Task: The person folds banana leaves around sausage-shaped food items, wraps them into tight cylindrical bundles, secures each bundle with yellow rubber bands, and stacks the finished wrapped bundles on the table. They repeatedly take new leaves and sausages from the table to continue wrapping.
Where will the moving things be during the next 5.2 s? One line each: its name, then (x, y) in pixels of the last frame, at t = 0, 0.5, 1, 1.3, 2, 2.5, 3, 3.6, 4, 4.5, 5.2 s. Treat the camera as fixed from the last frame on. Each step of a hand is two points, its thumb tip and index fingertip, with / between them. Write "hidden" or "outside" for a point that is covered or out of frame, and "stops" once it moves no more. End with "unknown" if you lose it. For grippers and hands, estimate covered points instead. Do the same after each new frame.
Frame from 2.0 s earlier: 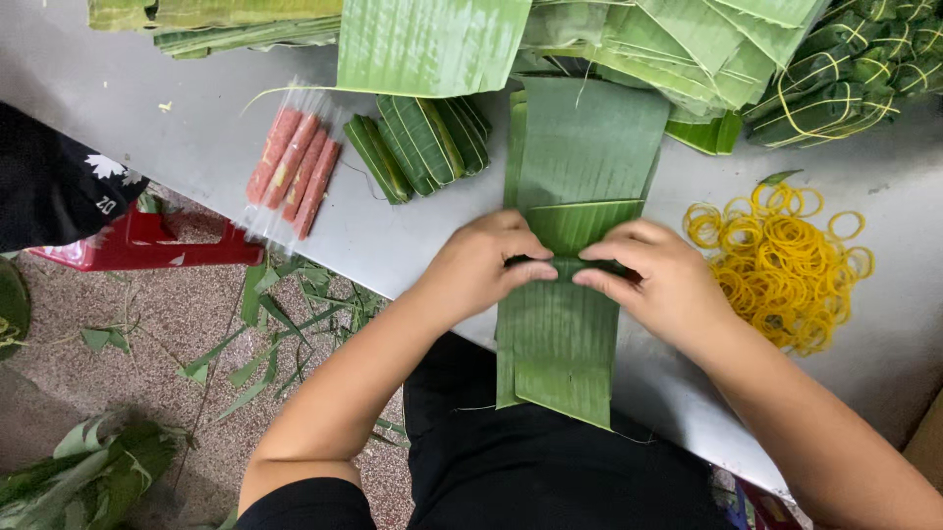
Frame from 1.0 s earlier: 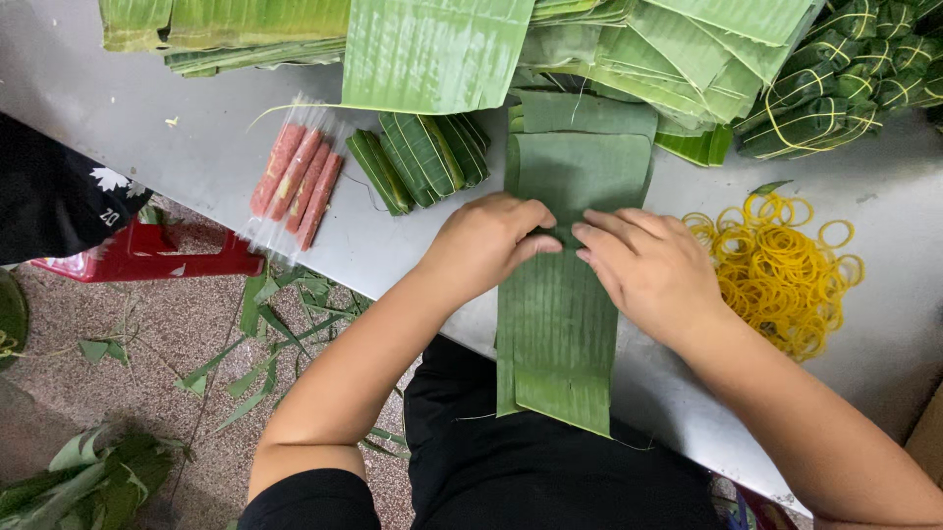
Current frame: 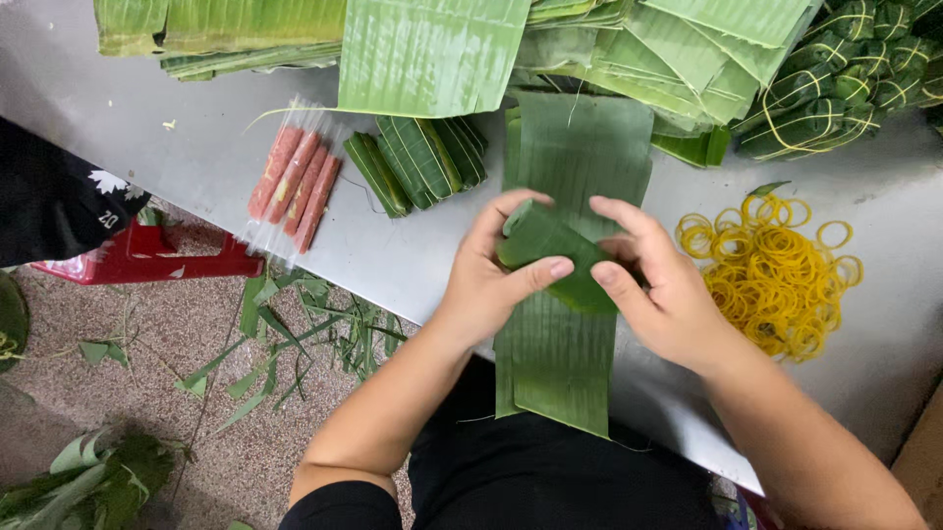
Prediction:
banana leaf parcel: (554, 258) (552, 299) (589, 334) (566, 315) (574, 382) (604, 373) (592, 389) (581, 339) (562, 334) (568, 314) (525, 290)
yellow rubber band: hidden hidden hidden hidden hidden hidden hidden hidden (611, 293) (575, 326) (576, 326)
left hand: (567, 268)/(549, 205) (558, 313)/(560, 278) (556, 402)/(571, 254) (574, 375)/(565, 265) (549, 342)/(628, 347) (592, 429)/(609, 308) (578, 416)/(606, 343) (589, 399)/(566, 278) (547, 406)/(574, 273) (568, 378)/(558, 261) (552, 337)/(511, 238)
right hand: (596, 271)/(593, 207) (573, 356)/(565, 296) (584, 386)/(586, 289) (569, 378)/(564, 286) (573, 362)/(573, 341) (625, 327)/(598, 307) (608, 359)/(592, 352) (669, 251)/(680, 239) (632, 306)/(634, 293) (604, 374)/(597, 372) (712, 426)/(659, 429)

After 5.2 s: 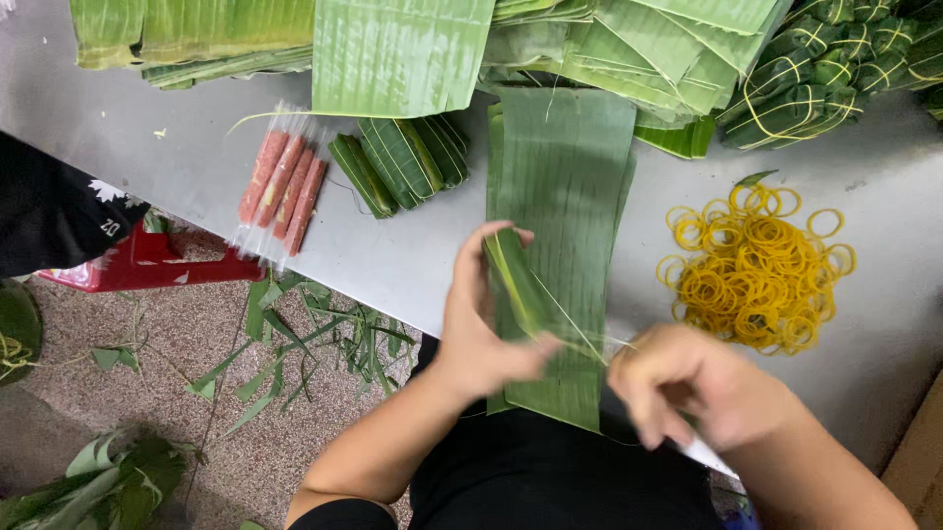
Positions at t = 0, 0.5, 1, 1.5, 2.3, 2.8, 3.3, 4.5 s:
banana leaf parcel: (517, 287) (556, 319) (521, 368) (370, 183) (367, 160) stops
pale banana leaf sheet: (401, 56) (401, 56) (401, 56) (410, 59) (532, 197) (475, 225) (558, 317) (569, 336)
yellow rubber band: (567, 321) (556, 313) (548, 374) hidden hidden hidden hidden hidden
left hand: (544, 333)/(503, 235) (582, 381)/(533, 254) (518, 427)/(546, 293) (409, 227)/(319, 163) (523, 267)/(548, 263) (478, 250)/(492, 211) (543, 275)/(576, 276) (478, 394)/(435, 398)
right hand: (702, 418)/(652, 423) (584, 367)/(544, 333) (564, 308)/(548, 328) (484, 105)/(474, 120) (597, 249)/(570, 253) (621, 278)/(617, 272) (618, 288)/(596, 247) (654, 259)/(633, 249)

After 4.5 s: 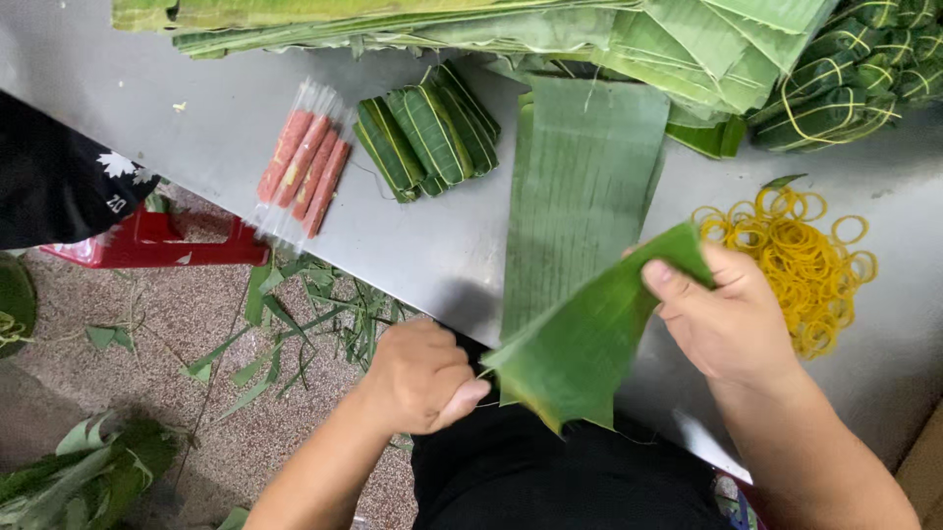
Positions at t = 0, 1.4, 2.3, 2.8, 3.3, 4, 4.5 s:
pale banana leaf sheet: (589, 331) (568, 261) (566, 254) (566, 247) (565, 231) (566, 229) (564, 286)
plastic-wrapped pink sausage: (327, 187) (371, 298) (565, 297) hidden hidden hidden hidden
dark green banana leaf wrapper: (578, 228) (578, 228) (578, 228) (578, 228) (578, 228) (578, 228) (569, 334)
left hand: (486, 387)/(442, 389) (391, 316)/(393, 288) (540, 318)/(532, 293) (549, 307)/(549, 286) (545, 289)/(554, 264) (512, 369)/(543, 347) (529, 368)/(550, 343)
right hand: (671, 260)/(649, 248) (547, 345)/(542, 288) (579, 328)/(591, 305) (585, 317)/(581, 292) (582, 292)/(578, 266) (580, 277)/(572, 244) (582, 336)/(570, 297)

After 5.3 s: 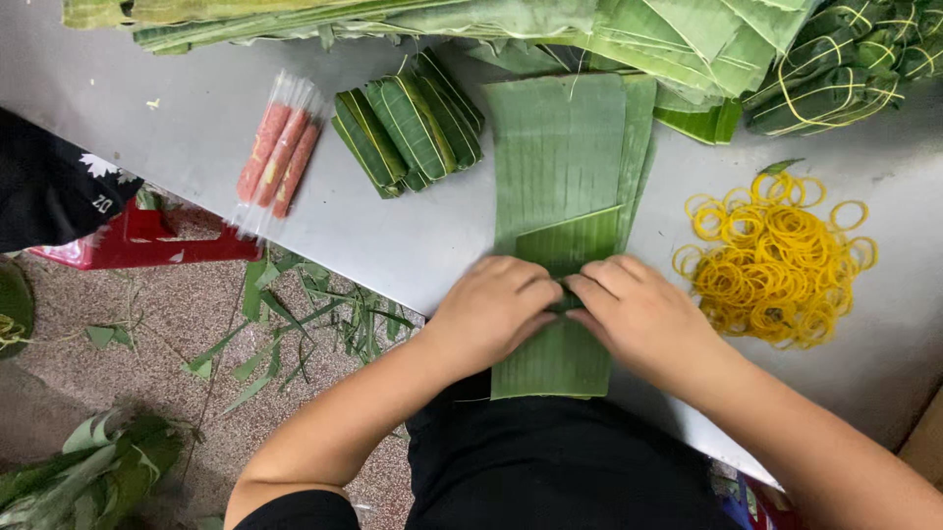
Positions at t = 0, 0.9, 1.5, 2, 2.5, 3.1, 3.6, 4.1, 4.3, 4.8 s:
dark green banana leaf wrapper: (564, 291) (564, 235) (562, 223) (577, 208) (571, 194) (556, 271) (576, 302) (584, 348) (593, 349) (598, 347)
left hand: (553, 315)/(554, 286) (550, 242)/(545, 220) (537, 254)/(544, 222) (560, 237)/(565, 200) (560, 217)/(561, 152) (563, 289)/(558, 229) (555, 370)/(561, 234) (578, 346)/(605, 281) (561, 341)/(616, 286) (565, 345)/(610, 304)
right hand: (576, 320)/(572, 282) (576, 255)/(571, 219) (576, 250)/(572, 208) (588, 240)/(595, 196) (591, 221)/(596, 171) (570, 335)/(558, 272) (587, 362)/(581, 284) (567, 366)/(565, 313) (580, 350)/(569, 329) (562, 365)/(565, 318)

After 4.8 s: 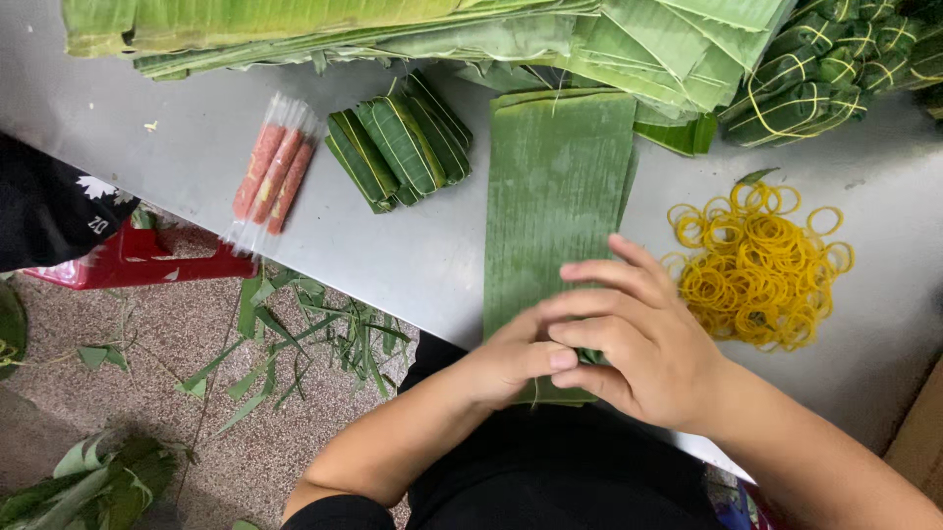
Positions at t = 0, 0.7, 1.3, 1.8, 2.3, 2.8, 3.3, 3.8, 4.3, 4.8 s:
dark green banana leaf wrapper: (588, 355) (592, 321) (565, 352) (563, 328) (556, 325) (561, 308) (545, 348) (564, 330) (417, 243) hidden
yellow rubber band: hidden hidden hidden (631, 281) (563, 300) (562, 304) (578, 295) (586, 333) hidden hidden
left hand: (557, 354)/(602, 313) (551, 342)/(583, 311) (583, 414)/(559, 289) (555, 399)/(569, 270) (553, 386)/(540, 263) (536, 341)/(556, 252) (552, 358)/(494, 319) (562, 389)/(559, 253) (441, 294)/(395, 180) (383, 153)/(336, 120)
right hand: (554, 374)/(556, 327) (598, 336)/(571, 320) (645, 274)/(640, 255) (643, 280)/(653, 270) (596, 331)/(575, 335) (569, 376)/(568, 358) (577, 321)/(557, 255) (591, 351)/(554, 294) (488, 214)/(476, 206) (381, 120)/(413, 75)

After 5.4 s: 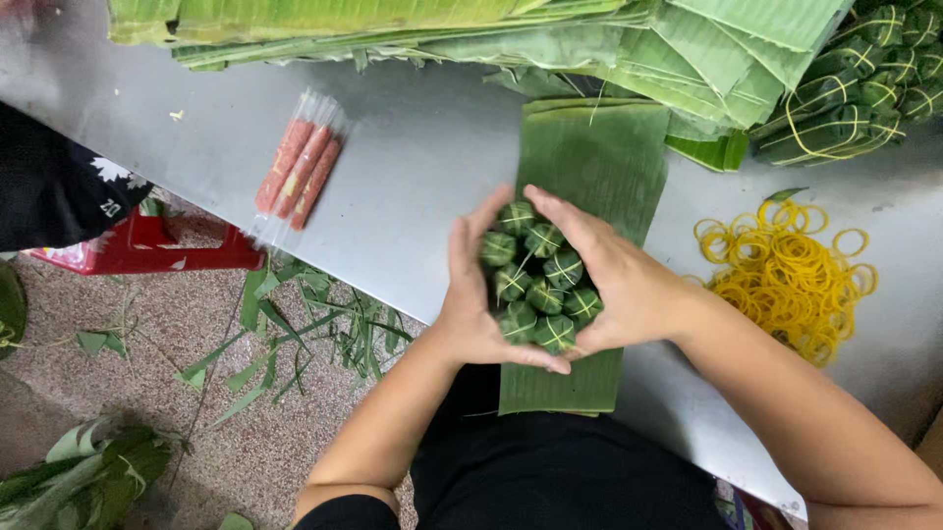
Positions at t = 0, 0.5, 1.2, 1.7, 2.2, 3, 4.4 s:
bunch of banana leaf parcels: (538, 277) (543, 308) (416, 408) (422, 358) (424, 357) (434, 334) (400, 354)
yellow rubber band: hidden hidden hidden hidden (719, 249) (402, 381) (465, 362)
left hand: (557, 374)/(448, 206) (563, 381)/(513, 251) (466, 417)/(386, 365) (462, 386)/(380, 342) (464, 381)/(377, 331) (451, 367)/(389, 316) (463, 379)/(367, 337)
right hand: (558, 353)/(547, 193) (561, 382)/(553, 228) (460, 419)/(380, 314) (606, 276)/(614, 260) (732, 255)/(742, 257) (446, 420)/(453, 426) (470, 332)/(439, 311)

